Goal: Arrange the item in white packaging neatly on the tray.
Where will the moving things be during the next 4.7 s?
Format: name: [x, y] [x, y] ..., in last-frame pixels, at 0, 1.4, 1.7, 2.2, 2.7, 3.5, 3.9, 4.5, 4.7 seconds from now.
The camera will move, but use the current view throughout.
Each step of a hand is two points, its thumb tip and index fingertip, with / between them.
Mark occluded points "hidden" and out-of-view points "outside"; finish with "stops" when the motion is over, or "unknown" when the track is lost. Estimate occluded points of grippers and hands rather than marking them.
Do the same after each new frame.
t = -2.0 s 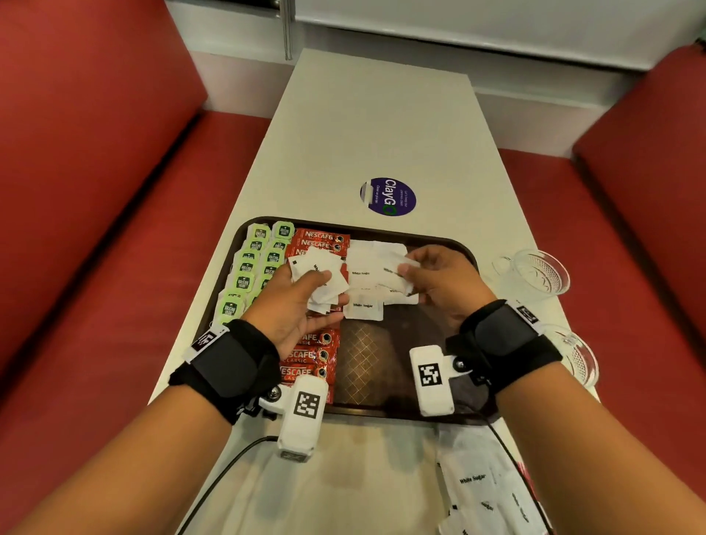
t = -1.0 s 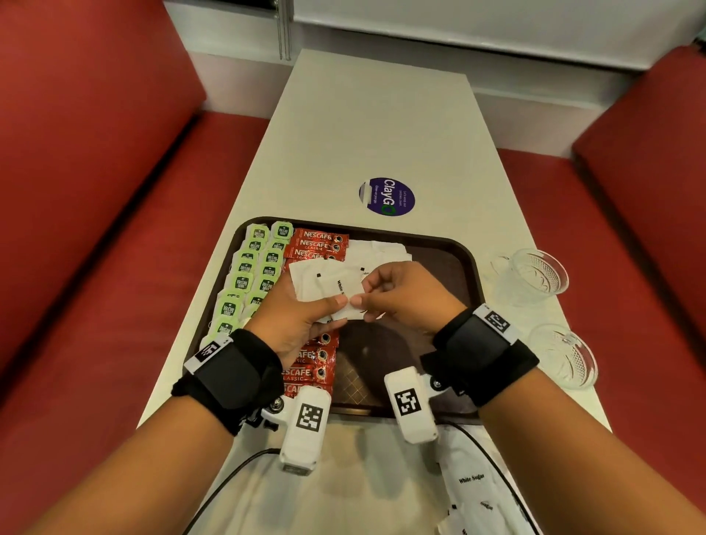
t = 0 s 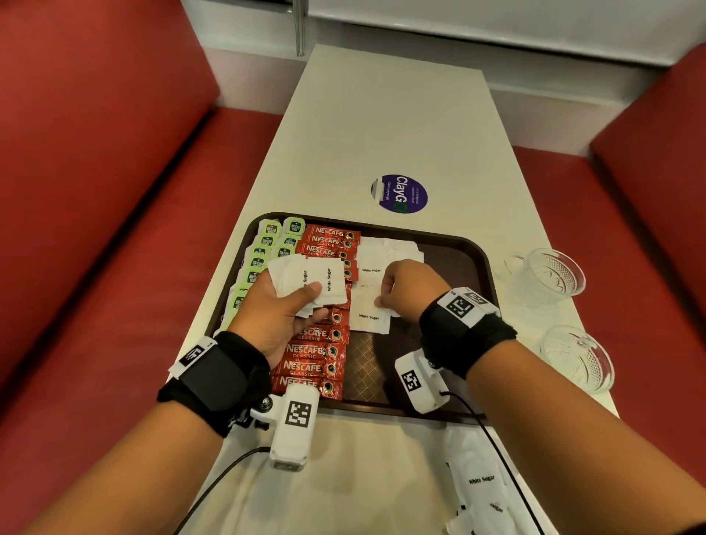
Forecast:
stack of white sugar packets: [309, 280] [337, 296] [326, 292] [305, 293] [319, 293] [327, 303] [334, 308] [325, 303] [307, 302]
white sugar packet: hidden [354, 303] [362, 315] [367, 328] [369, 334] [369, 334] [369, 334] hidden hidden
white sugar packet: hidden hidden hidden hidden [346, 314] [409, 332] [408, 336] hidden hidden
white sugar packet: hidden hidden hidden hidden hidden hidden [360, 303] [368, 330] [368, 343]
left hand: [316, 284]/[306, 261] [341, 296]/[340, 273] [347, 300]/[344, 274] [312, 291]/[315, 274] [342, 305]/[340, 279] [329, 301]/[340, 288] [359, 309]/[355, 292] [351, 309]/[342, 290] [321, 292]/[321, 286]
right hand: [376, 296]/[386, 290] [402, 290]/[416, 294] [365, 303]/[373, 305] [377, 327]/[389, 318] [357, 291]/[365, 302] [415, 329]/[433, 328] [372, 289]/[378, 286] [382, 327]/[387, 324] [382, 344]/[390, 338]

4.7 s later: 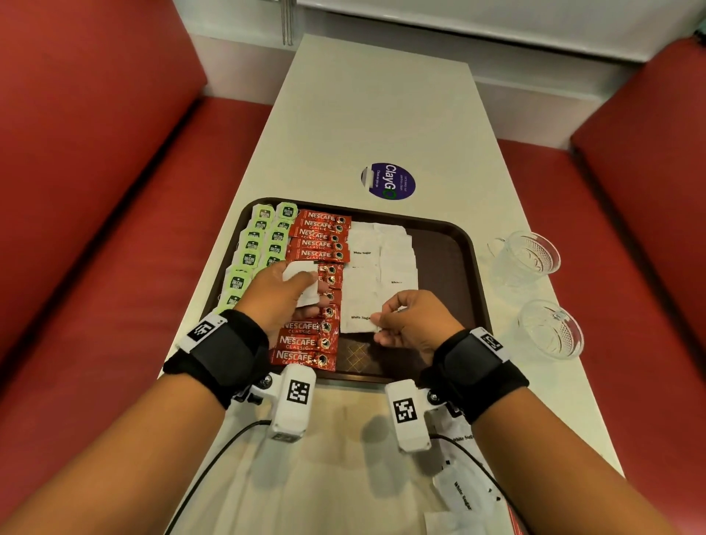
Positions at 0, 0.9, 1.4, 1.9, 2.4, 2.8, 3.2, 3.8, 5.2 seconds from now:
stack of white sugar packets: [301, 280] [365, 296] [401, 320] [402, 328] [405, 331] [405, 331] [405, 331] [405, 331] hidden
small bunch of white sugar packets: hidden hidden hidden hidden [482, 427] [474, 419] [436, 398] [361, 312] [341, 319]
left hand: [314, 270]/[315, 264] [365, 294]/[357, 278] [360, 293]/[363, 290] [357, 304]/[363, 305] [485, 447]/[479, 401] [470, 440]/[471, 389] [439, 412]/[430, 389] [369, 306]/[354, 281] [359, 333]/[346, 299]
right hand: [373, 318]/[381, 313] [374, 282]/[375, 284] [415, 315]/[419, 316] [419, 327]/[441, 331] [506, 446]/[520, 438] [461, 431]/[485, 420] [443, 411]/[454, 403] [391, 295]/[396, 297] [357, 301]/[359, 308]

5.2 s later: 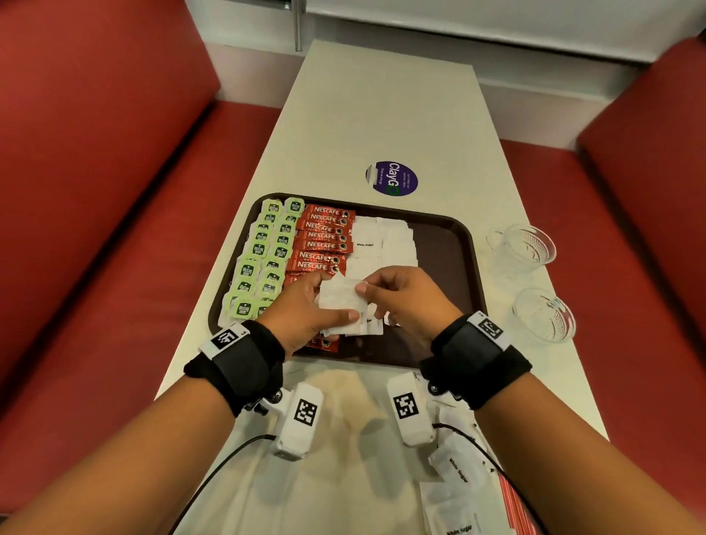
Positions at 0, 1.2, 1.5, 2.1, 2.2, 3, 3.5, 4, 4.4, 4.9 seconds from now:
small bunch of white sugar packets: [343, 301] [344, 304] [339, 298] [325, 293] [322, 295] [325, 298] [365, 315] [398, 339] stops
left hand: [360, 315]/[348, 285] [343, 312]/[341, 293] [352, 308]/[348, 294] [324, 289]/[335, 283] [323, 289]/[333, 284] [322, 296]/[335, 287] [368, 323]/[363, 297] [355, 333]/[364, 326] [373, 334]/[372, 331] [471, 453]/[458, 401]
right hand: [359, 285]/[360, 292] [405, 297]/[418, 301] [373, 312]/[376, 314] [385, 311]/[402, 295] [398, 316]/[424, 296] [402, 285]/[417, 287] [365, 305]/[367, 302] [400, 332]/[409, 326] [420, 329]/[431, 325] [493, 437]/[486, 398]

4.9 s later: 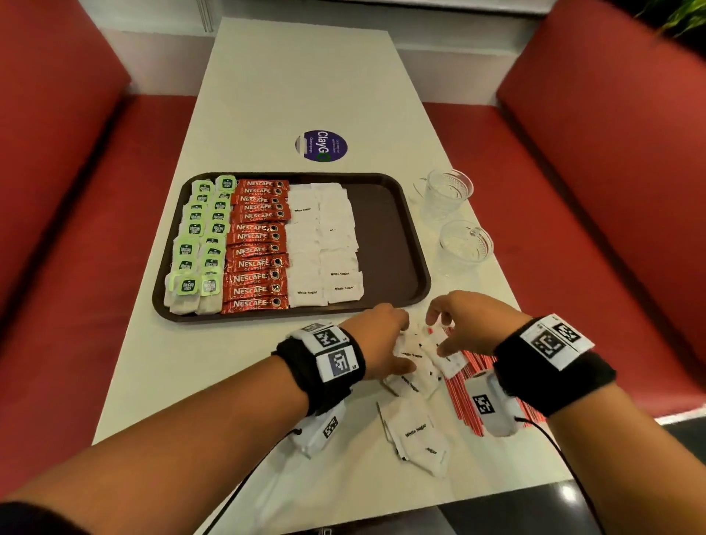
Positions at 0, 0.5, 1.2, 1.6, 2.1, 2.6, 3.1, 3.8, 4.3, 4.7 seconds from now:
bunch of white sugar packets: [415, 359] [423, 361] [364, 330] [246, 289] [232, 275] [234, 271] [228, 275] [262, 257] [265, 262] [274, 275]
white sugar packet: hidden hidden [391, 287] [311, 287] [312, 278] [311, 285] [312, 293] stops
white sugar packet: hidden hidden hidden hidden hidden hidden hidden [304, 280] [344, 290] [346, 290]
left hand: [416, 366]/[403, 329] [414, 383]/[406, 338] [371, 342]/[365, 317] [262, 298]/[257, 279] [250, 281]/[244, 266] [253, 275]/[245, 260] [248, 277]/[240, 261] [283, 254]/[286, 250] [279, 262]/[278, 254] [292, 274]/[294, 263]
right hand: [435, 351]/[426, 322] [433, 352]/[425, 328] [405, 281]/[407, 280] [325, 288]/[333, 286] [325, 274]/[331, 278] [315, 264]/[302, 274] [314, 279]/[302, 273] [313, 271]/[322, 268] [353, 288]/[368, 286] [318, 253]/[326, 257]

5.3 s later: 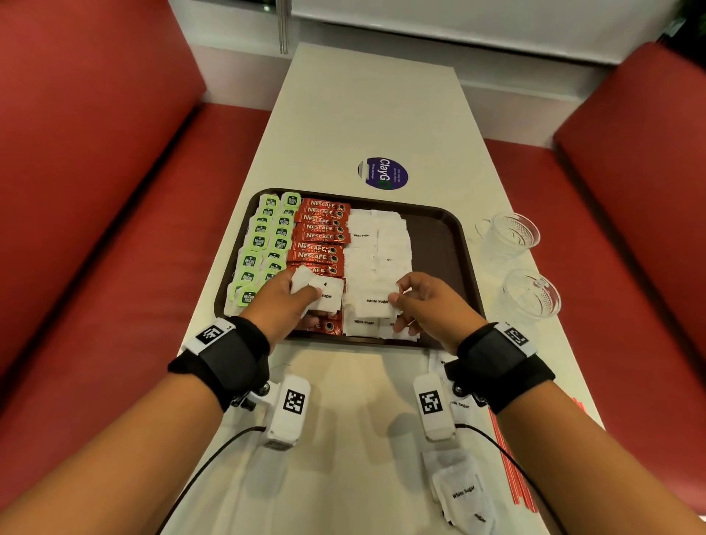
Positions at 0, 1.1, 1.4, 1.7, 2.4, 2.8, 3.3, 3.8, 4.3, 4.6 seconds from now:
bunch of white sugar packets: [318, 290] [339, 227] [342, 225] [353, 219] [352, 221] [364, 221] [411, 210] [414, 239] stops
white sugar packet: [375, 301] [402, 221] [400, 214] hidden hidden hidden hidden hidden hidden hidden
white sugar packet: hidden hidden hidden [388, 206] [408, 226] [412, 225] hidden hidden hidden hidden
handful of white sugar packets: [451, 373] [451, 373] [451, 373] [451, 373] [451, 373] [451, 373] [451, 373] [451, 373] [451, 373] [457, 393]
left hand: [320, 286]/[322, 276] [352, 224]/[348, 224] [354, 222]/[353, 223] [362, 218]/[364, 221] [357, 223]/[361, 219] [368, 225]/[366, 217] [360, 223]/[367, 222] [355, 226]/[362, 226] [444, 331]/[445, 329] [458, 389]/[468, 360]
right hand: [390, 294]/[395, 295] [410, 218]/[417, 227] [397, 194]/[404, 209] [389, 210]/[391, 212] [404, 230]/[423, 234] [406, 194]/[415, 209] [422, 211]/[428, 212] [417, 240]/[429, 243] [449, 307]/[466, 317] [470, 405]/[486, 389]

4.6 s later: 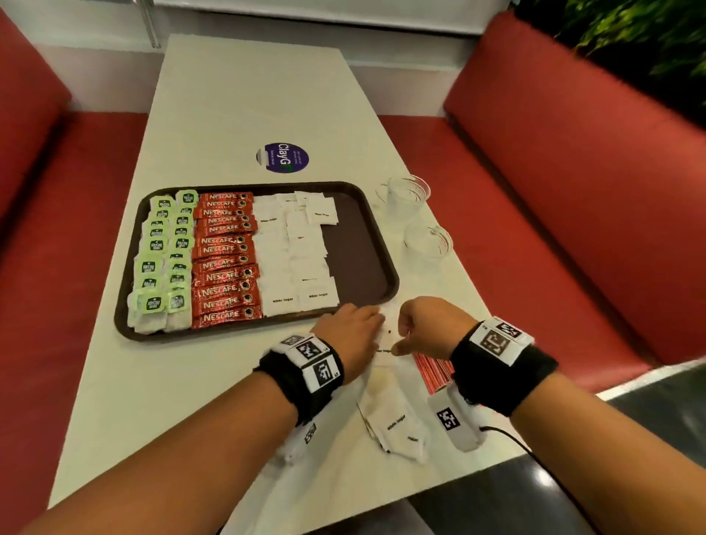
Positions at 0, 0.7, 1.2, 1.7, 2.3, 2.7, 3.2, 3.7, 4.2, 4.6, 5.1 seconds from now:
handful of white sugar packets: [384, 344] [367, 350] [352, 351] [328, 330] [299, 258] [282, 238] [279, 223] [275, 233] [292, 237] [293, 236] [297, 235]
pile of white sugar packets: [393, 421] [391, 427] [390, 424] [382, 365] [324, 249] [304, 232] [288, 222] [283, 232] [298, 235] stops
white sugar packet: hidden hidden hidden hidden hidden hidden [313, 184] [321, 219] hidden hidden hidden
left hand: [379, 338]/[385, 311] [366, 350]/[369, 329] [350, 359]/[352, 332] [330, 340]/[319, 321] [310, 237]/[297, 230] [294, 226]/[285, 214] [279, 207]/[270, 196] [275, 215]/[265, 205] [295, 213]/[287, 201] [293, 209]/[284, 199] [289, 208]/[279, 198]
right hand: [389, 349]/[402, 332] [389, 445]/[378, 399] [382, 430]/[373, 393] [369, 367]/[374, 351] [312, 235]/[324, 235] [307, 226]/[312, 216] [322, 178]/[318, 179] [321, 226]/[334, 217] [292, 203]/[296, 203] [299, 208]/[308, 202] [306, 201]/[312, 196]

